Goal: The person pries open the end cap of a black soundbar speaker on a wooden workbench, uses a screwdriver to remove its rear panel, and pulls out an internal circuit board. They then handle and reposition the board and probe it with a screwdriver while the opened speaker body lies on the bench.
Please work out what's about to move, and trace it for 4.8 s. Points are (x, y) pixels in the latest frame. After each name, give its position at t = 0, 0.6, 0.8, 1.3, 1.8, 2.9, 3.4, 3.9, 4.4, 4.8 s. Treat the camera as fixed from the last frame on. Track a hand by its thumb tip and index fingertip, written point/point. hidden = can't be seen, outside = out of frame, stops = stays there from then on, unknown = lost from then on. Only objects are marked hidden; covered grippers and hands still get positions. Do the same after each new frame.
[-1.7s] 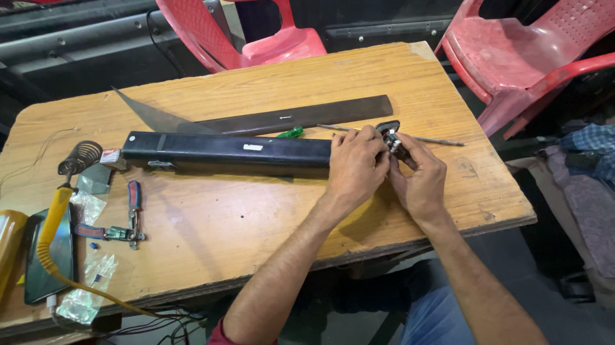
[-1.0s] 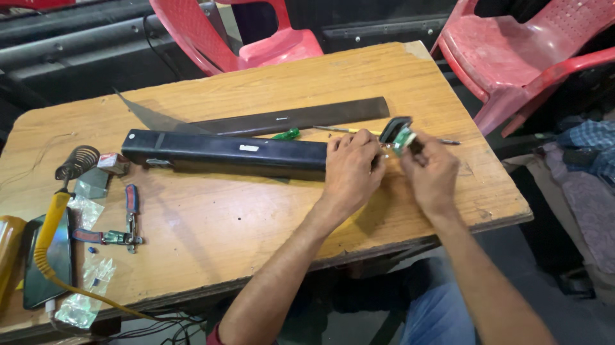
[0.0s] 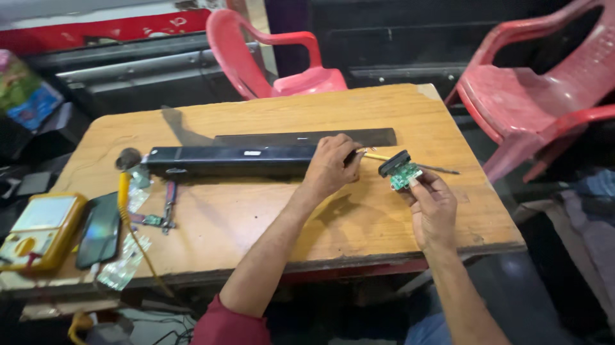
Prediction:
black end cap with green circuit board: (400, 171) (324, 194) (313, 202) (312, 212) (315, 214) (313, 214) (310, 209) (310, 209) (308, 204) (305, 198)
long yellow screwdriver: (382, 158) (382, 158) (382, 158) (382, 158) (389, 162) (348, 144) (324, 145) (322, 144) (305, 146) (299, 140)
left hand: (358, 154)/(358, 147) (315, 197)/(313, 170) (312, 218)/(301, 178) (310, 230)/(307, 192) (310, 233)/(303, 184) (312, 234)/(302, 186) (311, 228)/(301, 182) (311, 228)/(301, 181) (307, 221)/(298, 180) (305, 216)/(297, 176)
right hand: (416, 182)/(416, 169) (334, 191)/(333, 186) (318, 193)/(319, 191) (372, 154)/(371, 151) (393, 163)/(396, 158) (354, 143)/(345, 147) (327, 148)/(320, 151) (324, 150)/(318, 150) (302, 147)/(306, 152) (304, 142)/(292, 146)

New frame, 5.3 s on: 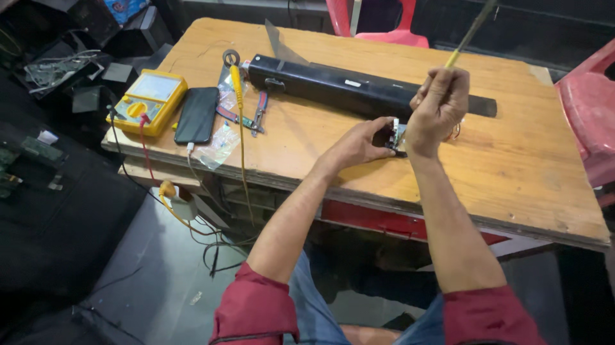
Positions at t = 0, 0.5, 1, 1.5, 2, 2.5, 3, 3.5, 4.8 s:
long yellow screwdriver: (446, 70) (446, 71) (444, 69) (443, 61) (440, 43) (402, 152) (407, 165) (422, 163) (422, 163)
left hand: (392, 155)/(394, 118) (392, 155)/(393, 118) (392, 155)/(394, 120) (393, 155)/(393, 119) (372, 146)/(369, 108) (328, 140)/(333, 123) (339, 154)/(342, 132) (404, 149)/(399, 116) (403, 150)/(402, 120)
right hand: (445, 69)/(434, 77) (457, 65)/(437, 70) (456, 66)/(438, 82) (441, 68)/(435, 79) (439, 53)/(430, 63) (383, 157)/(387, 149) (391, 173)/(400, 170) (412, 161)/(420, 147) (411, 162)/(416, 152)

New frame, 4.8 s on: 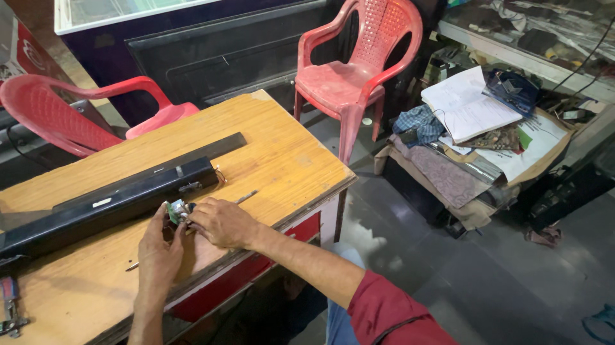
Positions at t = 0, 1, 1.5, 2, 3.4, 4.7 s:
wooden drawer with red front: (245, 269) (245, 269) (245, 269) (245, 269) (282, 290) (271, 292)
left hand: (184, 225)/(164, 204) (182, 223)/(164, 203) (179, 221)/(165, 203) (162, 234)/(146, 221) outside/(306, 337) (290, 323)/(285, 308)
right hand: (194, 230)/(192, 219) (192, 228)/(193, 219) (200, 229)/(195, 220) (198, 222)/(201, 218) (204, 209)/(206, 210) (210, 202)/(211, 204)

